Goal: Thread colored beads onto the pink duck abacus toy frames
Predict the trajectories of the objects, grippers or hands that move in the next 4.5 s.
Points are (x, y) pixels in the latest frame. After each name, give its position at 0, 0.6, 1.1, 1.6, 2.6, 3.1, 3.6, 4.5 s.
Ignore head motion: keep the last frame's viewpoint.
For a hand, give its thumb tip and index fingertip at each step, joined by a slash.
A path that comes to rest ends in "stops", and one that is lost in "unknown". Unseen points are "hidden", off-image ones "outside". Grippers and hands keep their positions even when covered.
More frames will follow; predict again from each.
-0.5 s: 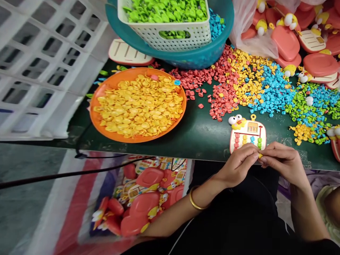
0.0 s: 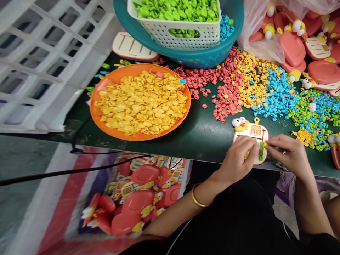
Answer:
pink and cream duck abacus frame: (251, 142) (249, 143) (236, 146) hidden hidden hidden hidden hidden
pink and cream duck abacus frame: (292, 47) (292, 47) (292, 47) (297, 35) (248, 148) stops
left hand: (257, 146)/(257, 154) (242, 138)/(237, 123) (229, 150)/(205, 123) (196, 186)/(201, 173) (250, 162)/(251, 142) (251, 162)/(251, 138) (251, 164)/(249, 137) (246, 158)/(250, 146)
right hand: (266, 146)/(262, 145) (263, 131)/(261, 126) (255, 137)/(247, 135) (298, 44)/(300, 45) (245, 112)/(242, 112) (261, 133)/(255, 130) (245, 122)/(237, 120) (263, 147)/(256, 139)

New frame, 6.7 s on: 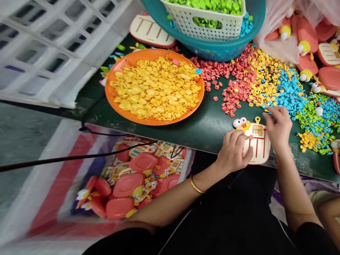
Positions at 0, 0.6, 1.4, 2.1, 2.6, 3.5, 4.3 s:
right hand: (263, 116)/(259, 113) (269, 132)/(262, 130) (253, 139)/(244, 138) (256, 120)/(249, 117) (268, 126)/(264, 125) (263, 138)/(258, 135) (259, 106)/(256, 105)

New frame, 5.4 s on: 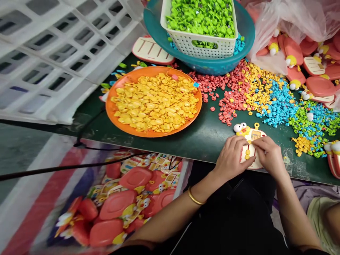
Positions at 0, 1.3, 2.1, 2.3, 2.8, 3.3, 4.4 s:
left hand: (256, 158)/(250, 145) (253, 156)/(248, 148) (254, 156)/(251, 144) (255, 157)/(251, 143) (255, 157)/(267, 147) (263, 162)/(256, 152) (263, 163)/(258, 148)
right hand: (258, 145)/(252, 147) (258, 141)/(248, 136) (264, 135)/(259, 134) (264, 144)/(256, 143) (267, 123)/(262, 125) (262, 149)/(253, 148) (272, 125)/(268, 124)

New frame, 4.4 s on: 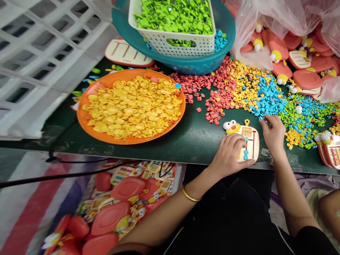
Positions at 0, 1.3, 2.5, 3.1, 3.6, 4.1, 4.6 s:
left hand: (254, 161)/(248, 146) (255, 157)/(255, 142) (263, 162)/(258, 132) (263, 155)/(256, 128) (263, 156)/(253, 125) (263, 160)/(258, 142) (262, 159)/(260, 139)
right hand: (260, 122)/(256, 121) (277, 118)/(276, 115) (267, 129)/(262, 127) (259, 133)/(252, 132) (259, 140)/(250, 139) (272, 117)/(267, 115) (277, 123)/(272, 121)

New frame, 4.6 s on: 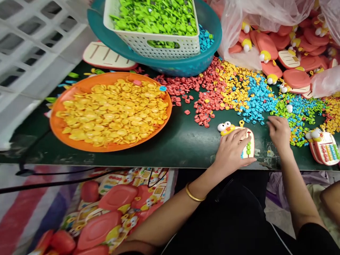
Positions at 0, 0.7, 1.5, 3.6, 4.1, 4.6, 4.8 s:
pink and cream duck abacus frame: (238, 146) (239, 145) (130, 201) stops
pink and cream duck abacus frame: (296, 78) (296, 78) (296, 78) (304, 65) (221, 150) (205, 160) (214, 152)
left hand: (255, 161)/(252, 140) (256, 159)/(249, 127) (254, 152)/(256, 153) (222, 185)/(232, 166) (220, 153)/(197, 129) (208, 160)/(195, 140) (218, 154)/(216, 135)
right hand: (269, 123)/(263, 122) (253, 143)/(244, 134) (260, 151)/(254, 152) (291, 71)/(295, 71) (248, 132)/(244, 127) (218, 119)/(215, 121) (233, 122)/(228, 119)

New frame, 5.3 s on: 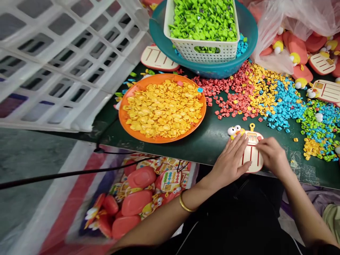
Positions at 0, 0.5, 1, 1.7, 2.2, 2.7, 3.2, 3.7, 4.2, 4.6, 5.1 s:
left hand: (252, 164)/(250, 138) (252, 164)/(248, 137) (252, 161)/(257, 145) (251, 159)/(246, 149) (252, 160)/(253, 148) (250, 158)/(246, 151) (250, 157)/(244, 155) (251, 158)/(246, 152) (249, 156)/(247, 144) (251, 155)/(243, 146) (252, 156)/(252, 143)
right hand: (258, 148)/(249, 147) (258, 149)/(248, 147) (265, 122)/(258, 120) (266, 146)/(259, 143) (247, 120)/(243, 121) (266, 143)/(260, 136) (258, 141)/(253, 139) (254, 127)/(248, 125) (264, 118)/(258, 118) (265, 135)/(262, 136) (266, 136)/(260, 135)

